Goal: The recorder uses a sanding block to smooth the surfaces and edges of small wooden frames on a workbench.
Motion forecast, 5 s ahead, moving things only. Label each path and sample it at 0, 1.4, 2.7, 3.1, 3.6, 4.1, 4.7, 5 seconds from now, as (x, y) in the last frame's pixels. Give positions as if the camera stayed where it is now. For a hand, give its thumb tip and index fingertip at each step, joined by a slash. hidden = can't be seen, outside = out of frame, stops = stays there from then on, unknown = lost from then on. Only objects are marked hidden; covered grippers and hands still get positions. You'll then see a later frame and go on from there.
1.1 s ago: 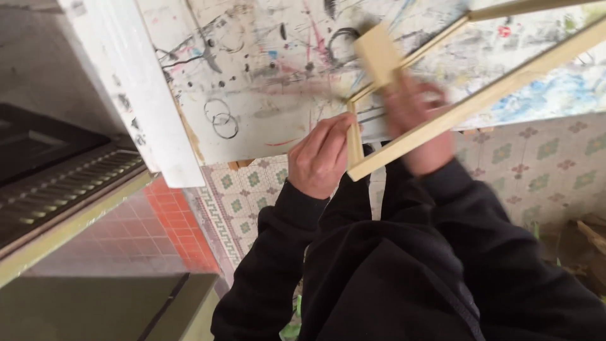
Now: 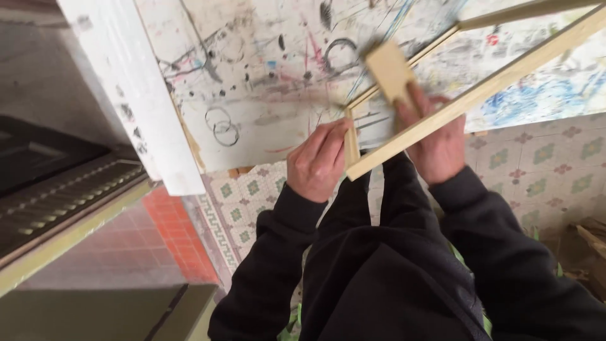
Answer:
light wooden frame: (473, 98) (472, 90) (477, 91) (477, 86) (480, 89) (469, 89) (468, 92) (462, 90)
wooden brush-like sanding block: (397, 80) (362, 101) (384, 77) (365, 69) (390, 72) (356, 96) (362, 103) (355, 100)
right hand: (390, 121)/(388, 97) (383, 128)/(377, 110) (384, 125)/(376, 107) (382, 125)/(377, 98) (385, 124)/(380, 102) (377, 131)/(367, 111) (388, 132)/(381, 113) (393, 121)/(389, 97)

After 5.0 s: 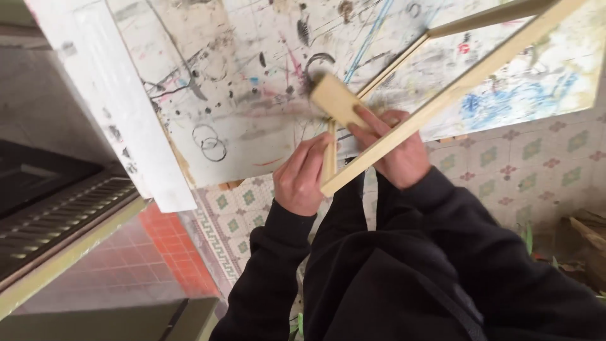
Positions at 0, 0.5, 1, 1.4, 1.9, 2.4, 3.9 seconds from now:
light wooden frame: (445, 97) (459, 103) (446, 103) (451, 102) (442, 94) (457, 93) (434, 106)
wooden brush-like sanding block: (345, 108) (401, 55) (347, 102) (376, 91) (372, 74) (402, 44) (402, 48)
left hand: (329, 150)/(330, 135) (333, 151)/(332, 134) (332, 151)/(331, 133) (335, 152)/(330, 138) (337, 155)/(335, 139) (343, 155)/(337, 137) (342, 156)/(340, 139)
right hand: (383, 127)/(378, 104) (398, 110)/(394, 99) (388, 123)/(372, 110) (392, 122)/(379, 101) (404, 97)/(404, 74) (415, 94)/(415, 69) (424, 99)/(418, 73)

